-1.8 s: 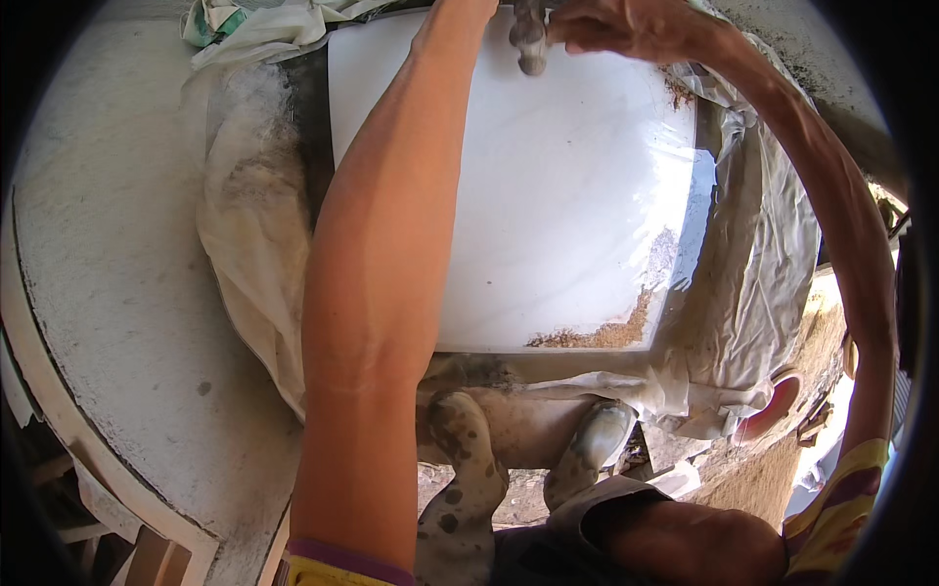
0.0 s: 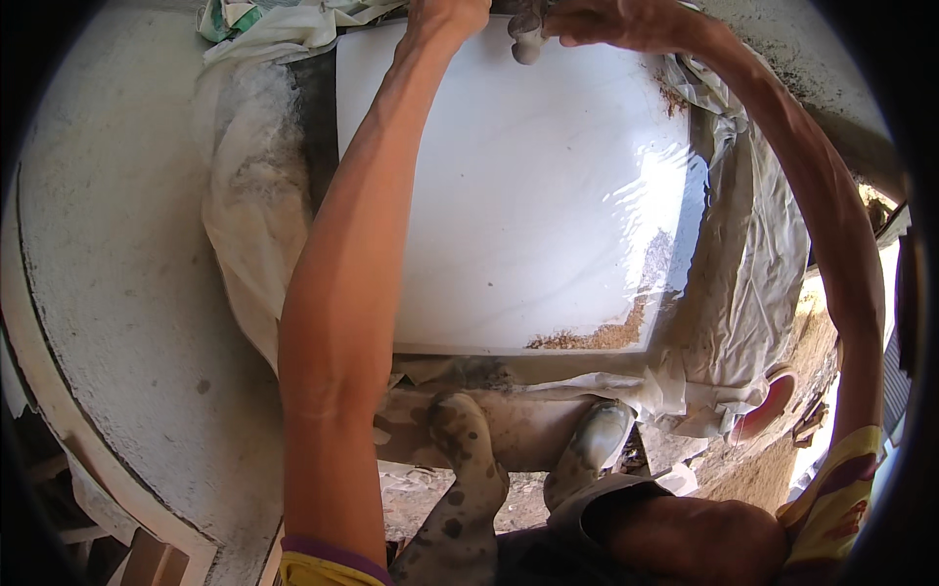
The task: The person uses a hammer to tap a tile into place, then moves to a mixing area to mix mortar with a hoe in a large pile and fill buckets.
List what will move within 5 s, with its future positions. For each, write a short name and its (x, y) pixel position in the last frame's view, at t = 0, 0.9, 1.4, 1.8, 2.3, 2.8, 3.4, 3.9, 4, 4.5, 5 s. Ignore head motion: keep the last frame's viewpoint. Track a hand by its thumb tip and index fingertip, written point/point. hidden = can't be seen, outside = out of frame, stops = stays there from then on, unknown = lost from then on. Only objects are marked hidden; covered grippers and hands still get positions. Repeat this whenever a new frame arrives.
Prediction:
ball-peen hammer with wooden handle: (543, 25) (558, 53) (658, 232) (739, 295) (722, 108) (709, 74) (720, 75) (708, 79) (679, 83) (521, 26) outside
left hand: outside outside (601, 37)/(601, 41) (682, 28)/(683, 36) outside/(684, 12) (363, 27)/(366, 21) (405, 14)/(350, 8) (350, 5)/(322, 12) (335, 10)/(323, 11) (322, 27)/(339, 8) (312, 22)/(321, 9)
right hand: (580, 54)/(568, 44) (566, 54)/(549, 43) (676, 255)/(665, 231) (733, 313)/(730, 293) (724, 120)/(714, 106) (722, 90)/(713, 74) (736, 89)/(729, 80) (727, 105)/(717, 82) (693, 102)/(684, 77) (544, 41)/(525, 8) (535, 7)/outside

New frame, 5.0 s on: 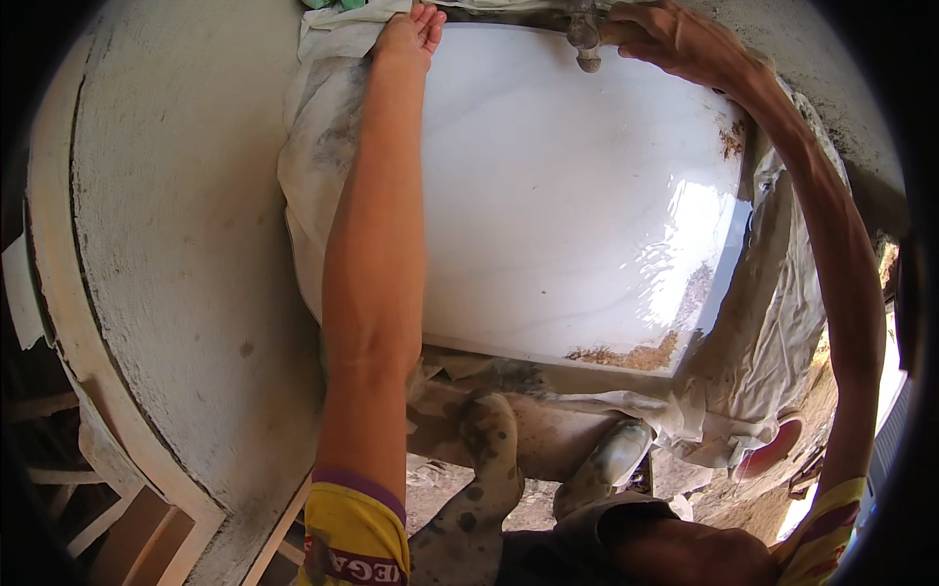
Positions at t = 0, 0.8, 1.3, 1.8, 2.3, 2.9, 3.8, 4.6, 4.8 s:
ball-peen hammer with wooden handle: (609, 31) (598, 37) (501, 88) (456, 86) (439, 42) (448, 54) (480, 37) (729, 335) (740, 378)
left hand: (407, 19)/(416, 9) (404, 31)/(418, 23) (399, 12)/(399, 22) (406, 5)/(409, 18) (405, 2)/(413, 8) (409, 3)/(415, 16) (396, 8)/(401, 15) (719, 106)/(722, 97) (736, 92)/(732, 77)
right hand: (626, 50)/(603, 25) (622, 59)/(606, 38) (518, 100)/(500, 74) (463, 79)/(453, 81) (462, 58)/(458, 55) (468, 67)/(461, 71) (452, 50)/(456, 46) (730, 365)/(732, 332) (742, 406)/(747, 374)

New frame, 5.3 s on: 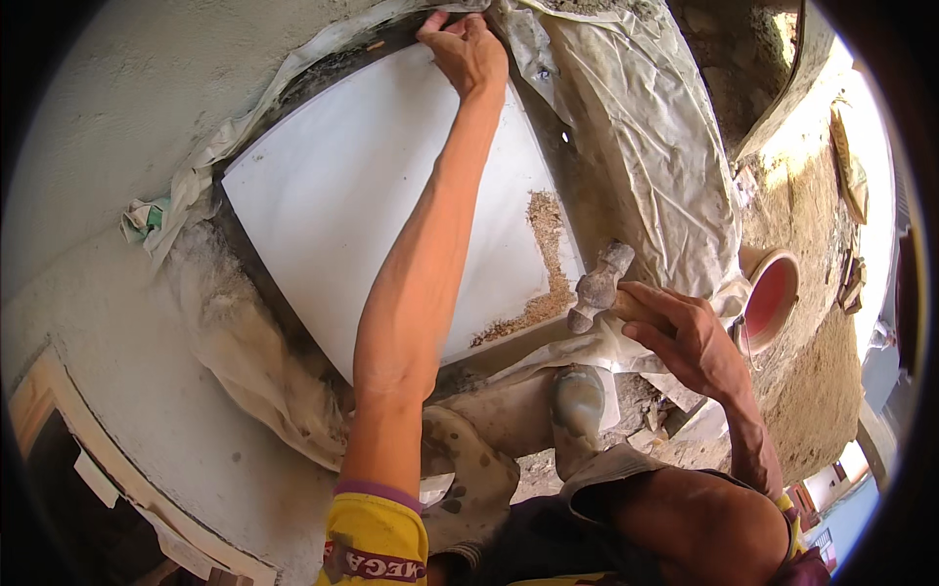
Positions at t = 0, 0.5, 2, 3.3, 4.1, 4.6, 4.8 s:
ball-peen hammer with wooden handle: (622, 303) (653, 293) (663, 352) (604, 280) (585, 303) (587, 301) (622, 325)
left hand: (538, 15)/(514, 22) (540, 55)/(517, 45) (254, 180)/(252, 175) (222, 181)/(227, 168) (216, 164)/(228, 148) (220, 150)/(237, 138) (243, 179)/(251, 177)
right hand: (653, 329)/(652, 289) (654, 319)/(658, 283) (653, 366)/(665, 329) (592, 317)/(616, 267) (576, 339)/(593, 283) (586, 342)/(600, 279) (602, 358)/(622, 299)

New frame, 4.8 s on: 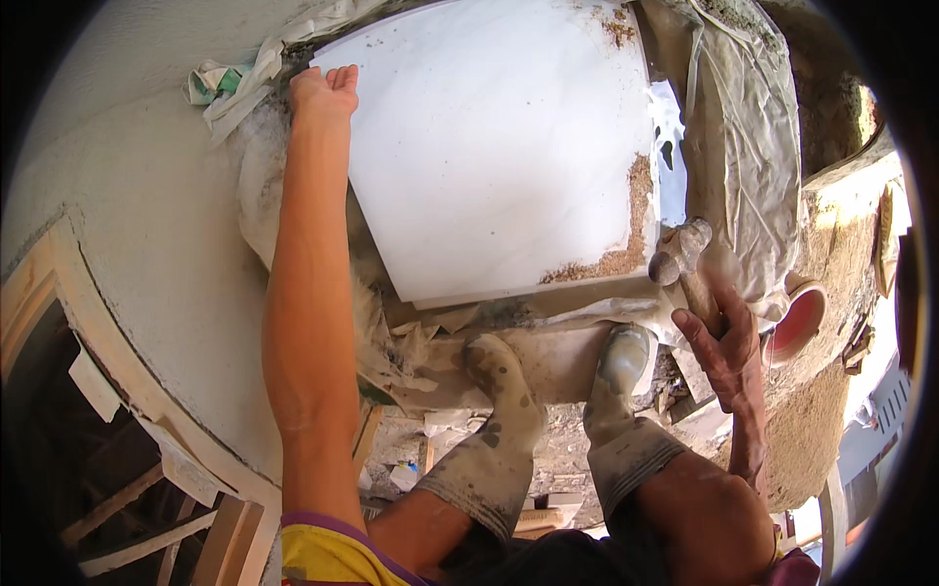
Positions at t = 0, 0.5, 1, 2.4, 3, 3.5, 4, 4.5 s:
ball-peen hammer with wooden handle: (695, 290) hidden hidden outside outside (261, 535) (239, 495) (209, 470)
left hand: (309, 74)/(314, 75) (409, 490)/(407, 472) (492, 564)/(474, 551) outside (312, 521)/(307, 520) (322, 494)/(320, 492) (354, 494)/(346, 490) (210, 491)/(210, 488)
right hand: (677, 316)/(696, 267) (709, 525)/(720, 506) (714, 553)/(726, 539) outside outside (267, 542)/(264, 531) (243, 500)/(240, 491) (213, 476)/(211, 465)

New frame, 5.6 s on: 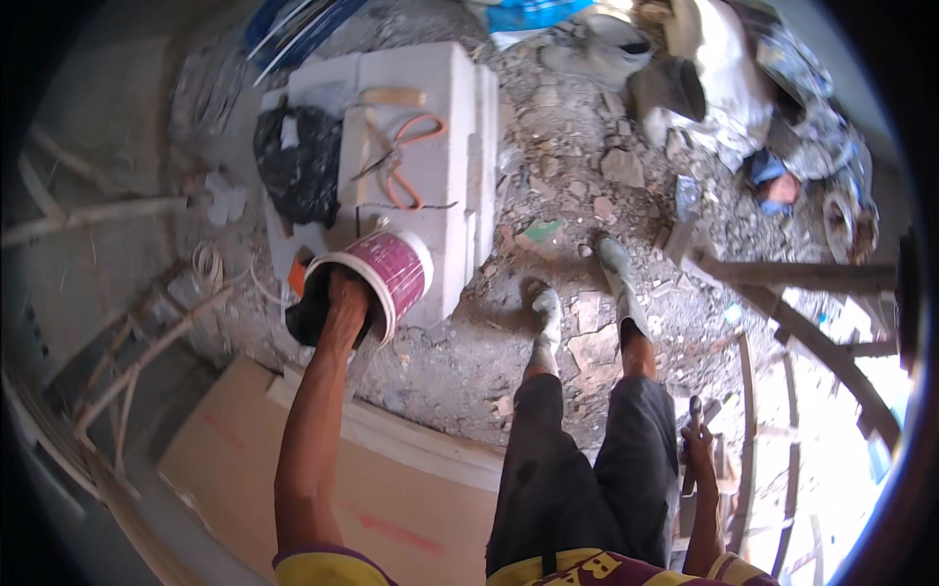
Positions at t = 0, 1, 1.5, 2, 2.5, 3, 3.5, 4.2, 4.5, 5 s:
ball-peen hammer with wooden handle: (694, 431) (702, 458) (705, 472) (693, 507) (773, 524) (767, 515) (827, 476) (877, 433) hidden hidden
left hand: (358, 280)/(355, 261) (528, 447)/(534, 442) (572, 505)/(571, 496) (598, 457)/(596, 437) (819, 462)/(821, 453) (843, 457)/(847, 446) (842, 452)/(841, 446) (881, 420)/(879, 421) unknown
right hand: (684, 428)/(689, 426) (703, 369)/(706, 355) (700, 437)/(705, 427) (695, 504)/(691, 497) (774, 521)/(773, 523) (770, 513)/(766, 514) (835, 466)/(827, 469) (880, 426)/(877, 429) unknown

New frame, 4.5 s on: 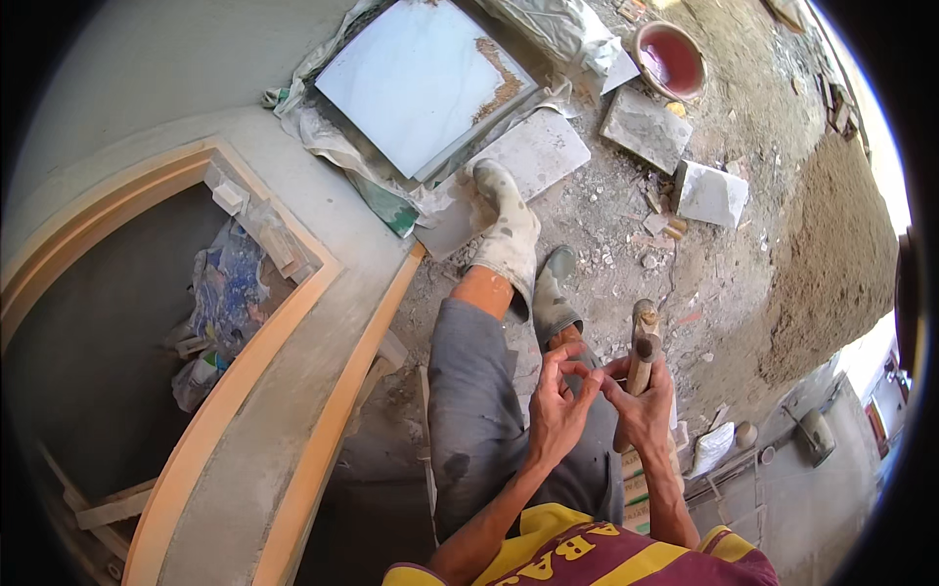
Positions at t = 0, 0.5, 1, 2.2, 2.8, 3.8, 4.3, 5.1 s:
ball-peen hammer with wooden handle: (640, 369) (562, 87) (456, 11) outside hidden hidden hidden outside
small metal nail: (596, 372) (415, 136) (416, 45) outside outside hidden hidden hidden
left hand: (597, 370)/(588, 357) (418, 137)/(425, 141) (418, 41)/(421, 49) outside outside outside outside outside
right hand: (601, 378)/(623, 361) (560, 102)/(568, 85) (464, 13)/(459, 10) outside outside outside outside outside

